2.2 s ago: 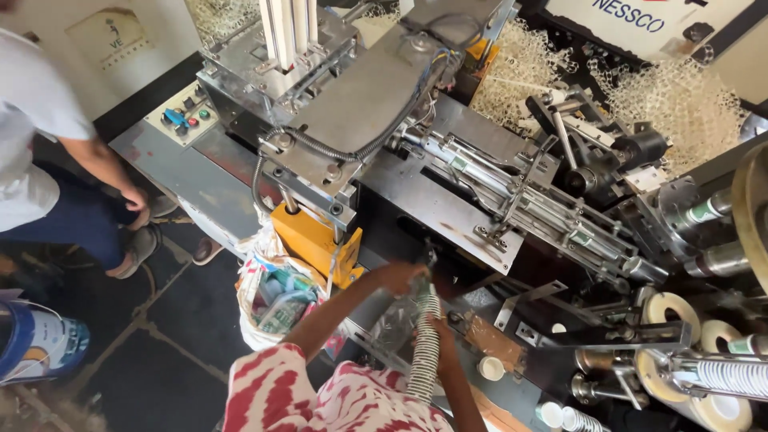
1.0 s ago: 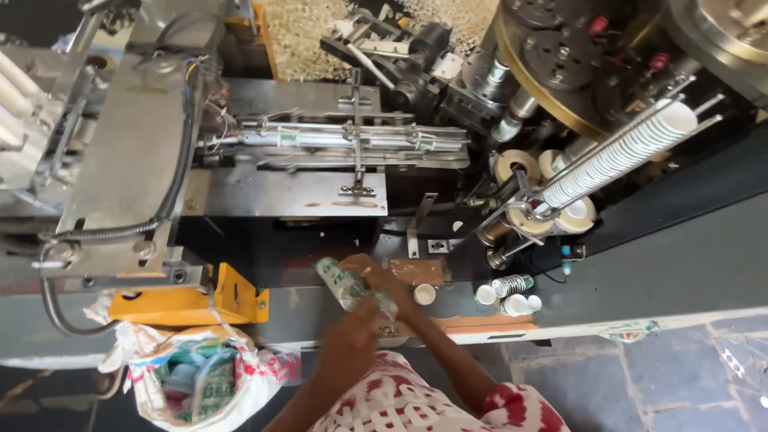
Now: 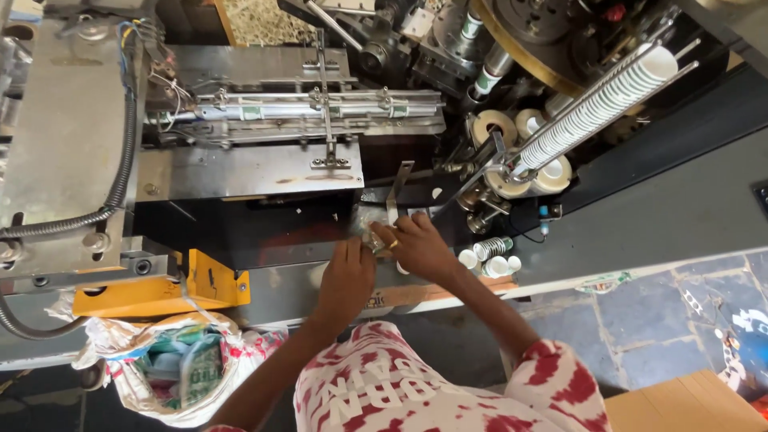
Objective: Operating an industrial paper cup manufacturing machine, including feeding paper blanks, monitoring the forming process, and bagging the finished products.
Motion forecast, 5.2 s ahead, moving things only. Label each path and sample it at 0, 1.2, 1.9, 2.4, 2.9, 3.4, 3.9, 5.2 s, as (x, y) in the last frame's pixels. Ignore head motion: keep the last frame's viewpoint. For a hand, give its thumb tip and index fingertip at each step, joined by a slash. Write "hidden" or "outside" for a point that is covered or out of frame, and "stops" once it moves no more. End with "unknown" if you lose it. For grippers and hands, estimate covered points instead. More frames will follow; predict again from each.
stack of paper cups: (372, 240) (389, 281) (406, 249) (350, 277) (356, 279) (379, 280) (463, 230) hidden
clear green-printed plastic sleeve: (371, 233) (389, 281) (406, 249) (351, 272) (354, 274) (379, 278) (463, 230) hidden
single white paper cup: (410, 259) (410, 259) (410, 259) (410, 259) (410, 259) (410, 259) (410, 259) (400, 244)
stack of paper cups: (596, 110) (596, 110) (596, 110) (596, 110) (596, 110) (596, 110) (596, 110) (659, 127)
left hand: (367, 264)/(365, 252) (347, 249)/(347, 228) (344, 249)/(341, 239) (344, 278)/(340, 273) (355, 262)/(336, 241) (377, 264)/(383, 251) (442, 249)/(450, 253) (423, 269)/(398, 220)
right hand: (391, 246)/(375, 224) (355, 239)/(356, 228) (348, 252)/(352, 250) (351, 261)/(360, 247) (361, 261)/(363, 246) (383, 260)/(388, 262) (488, 255)/(498, 261) (608, 186)/(644, 129)

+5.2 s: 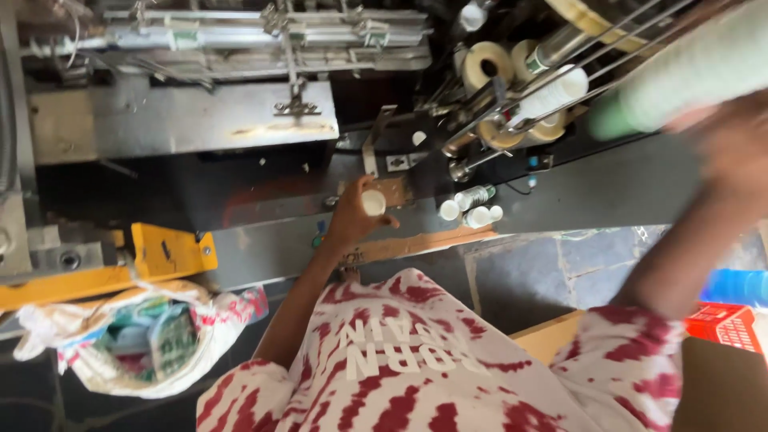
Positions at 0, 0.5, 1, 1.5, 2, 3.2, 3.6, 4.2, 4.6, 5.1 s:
stack of paper cups: (690, 74) (416, 198) (270, 243) (256, 246) (258, 255) (264, 287) stops
clear green-printed plastic sleeve: hidden hidden hidden hidden hidden hidden hidden (200, 345) (282, 323) (315, 325)
left hand: (399, 228)/(370, 176) (386, 242)/(367, 187) (234, 258)/(238, 241) (314, 248)/(318, 227) (304, 271)/(297, 244) unknown
right hand: (614, 145)/(666, 75) (404, 231)/(424, 181) (320, 257)/(311, 239) (318, 240)/(309, 249) (316, 256)/(313, 250) (191, 397)/(160, 393) (183, 373)/(182, 364) (220, 322)/(208, 318) (288, 283)/(290, 278) (339, 331)/(338, 317)

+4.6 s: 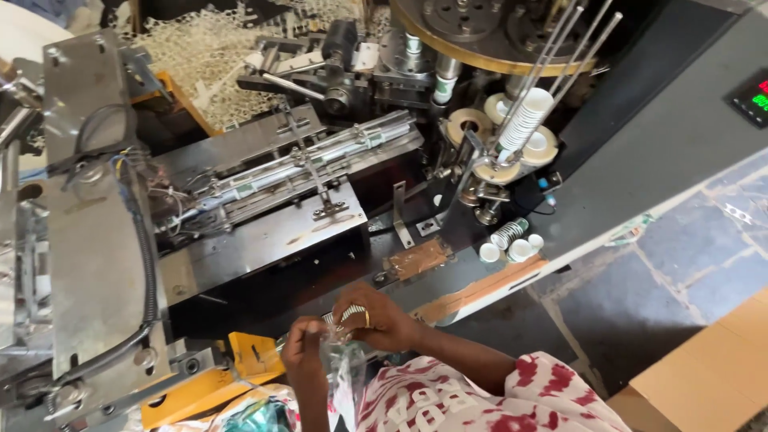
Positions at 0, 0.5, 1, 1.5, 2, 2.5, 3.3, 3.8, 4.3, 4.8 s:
stack of paper cups: (336, 317) (336, 317) (336, 317) (315, 324) (340, 337) (383, 323) (349, 329) (370, 319) (382, 293) (381, 305)
clear green-printed plastic sleeve: (343, 372) (370, 366) (380, 365) (360, 353) (327, 357) (355, 316) (346, 328) (376, 320) (385, 290) (383, 303)
left hand: (318, 322)/(325, 330) (365, 360)/(362, 344) (376, 402)/(365, 396) (335, 363)/(342, 352) (301, 338)/(294, 312) (340, 295)/(339, 266) (387, 362)/(385, 324) (375, 314)/(370, 293) (378, 303)/(370, 289) (359, 291)/(357, 285)
right hand: (341, 333)/(342, 327) (390, 368)/(388, 355) (417, 378)/(435, 357) (366, 331)/(360, 319) (357, 341)/(349, 317) (367, 302)/(366, 275) (386, 348)/(370, 318) (376, 329)/(366, 313) (403, 282)/(400, 287) (399, 276)/(399, 276)

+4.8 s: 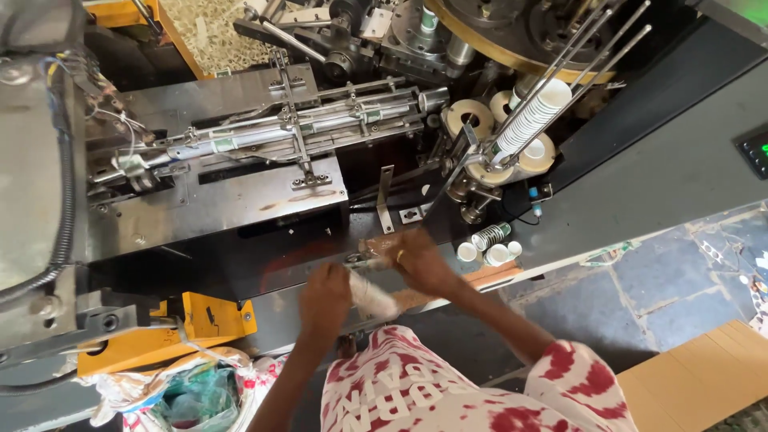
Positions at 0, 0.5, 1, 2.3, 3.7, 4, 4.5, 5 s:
stack of paper cups: (370, 294) (408, 314) (383, 288) (367, 313) hidden hidden hidden hidden
clear green-printed plastic sleeve: (370, 292) (408, 314) (384, 288) (365, 308) hidden hidden hidden hidden
clear green-printed plastic sleeve: hidden hidden hidden hidden hidden (199, 392) (342, 343) (374, 257)
left hand: (347, 277)/(345, 270) (356, 272)/(358, 264) (352, 272)/(347, 255) (352, 272)/(354, 265) (241, 380)/(227, 383) (244, 386)/(235, 395) (334, 331)/(318, 325) (305, 297)/(304, 295)
right hand: (388, 265)/(388, 266) (373, 255)/(367, 256) (355, 258)/(357, 248) (362, 286)/(364, 289) (407, 348)/(406, 341) (373, 342)/(374, 331) (349, 309)/(348, 313) (454, 215)/(441, 202)

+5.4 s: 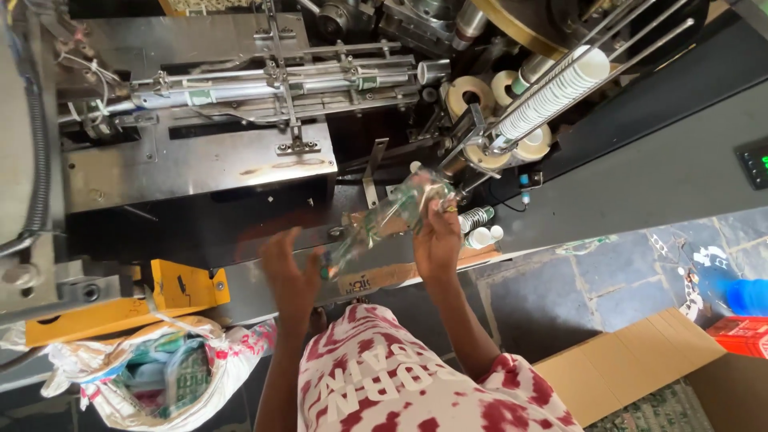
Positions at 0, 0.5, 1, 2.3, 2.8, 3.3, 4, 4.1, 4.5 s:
stack of paper cups: (551, 95) (551, 95) (551, 95) (551, 95) (551, 95) (551, 95) (546, 73) (549, 77) (556, 84)
clear green-printed plastic sleeve: (384, 223) (373, 222) (365, 244) (374, 240) (374, 237) (390, 289) (360, 268) stops
left hand: (322, 248)/(306, 240) (346, 220)/(345, 229) (373, 252)/(358, 254) (375, 253)/(381, 244) (350, 256)/(363, 254) (345, 278)/(367, 254) (336, 264)/(341, 239) (336, 263)/(340, 237) (332, 258)/(335, 239)
right hand: (432, 204)/(427, 193) (402, 233)/(399, 244) (373, 263)/(386, 268) (369, 262)/(374, 230) (396, 249)/(390, 232) (381, 264)/(379, 254) (481, 119)/(525, 78) (483, 125)/(521, 86) (490, 128)/(524, 93)

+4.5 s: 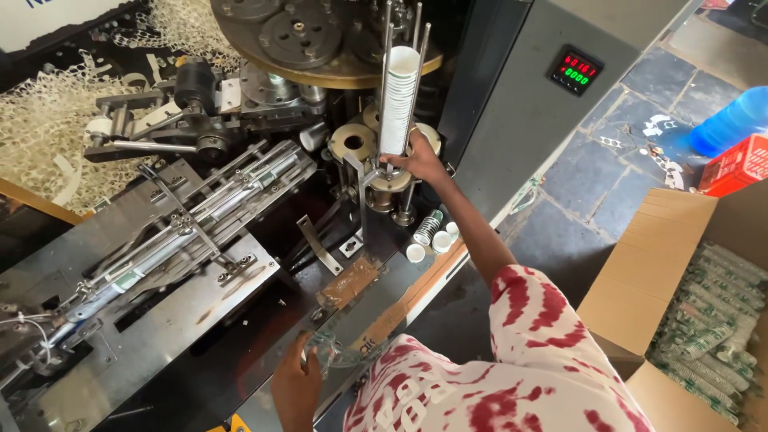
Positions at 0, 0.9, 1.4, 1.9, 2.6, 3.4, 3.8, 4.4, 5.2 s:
stack of paper cups: (397, 106) (349, 312) (341, 300) (350, 400) (347, 354) (325, 366) (358, 356) (328, 335) (334, 331)
clear green-printed plastic sleeve: (340, 344) (351, 378) (344, 360) (355, 344) (351, 347) (325, 361) (358, 350) (331, 328) (336, 327)
left hand: (313, 350)/(307, 331) (334, 337)/(310, 317) (344, 331)/(312, 312) (359, 345)/(340, 309) (339, 343)/(344, 322) (347, 354)/(341, 329) (375, 360)/(368, 350) (331, 344)/(324, 342) (332, 331)/(327, 322)
right hand: (382, 159)/(391, 115) (339, 337)/(321, 304) (345, 326)/(335, 283) (367, 363)/(338, 335) (362, 366)/(357, 361) (352, 346)/(342, 331) (338, 336)/(326, 314) (350, 317)/(338, 304) (328, 318)/(322, 315)

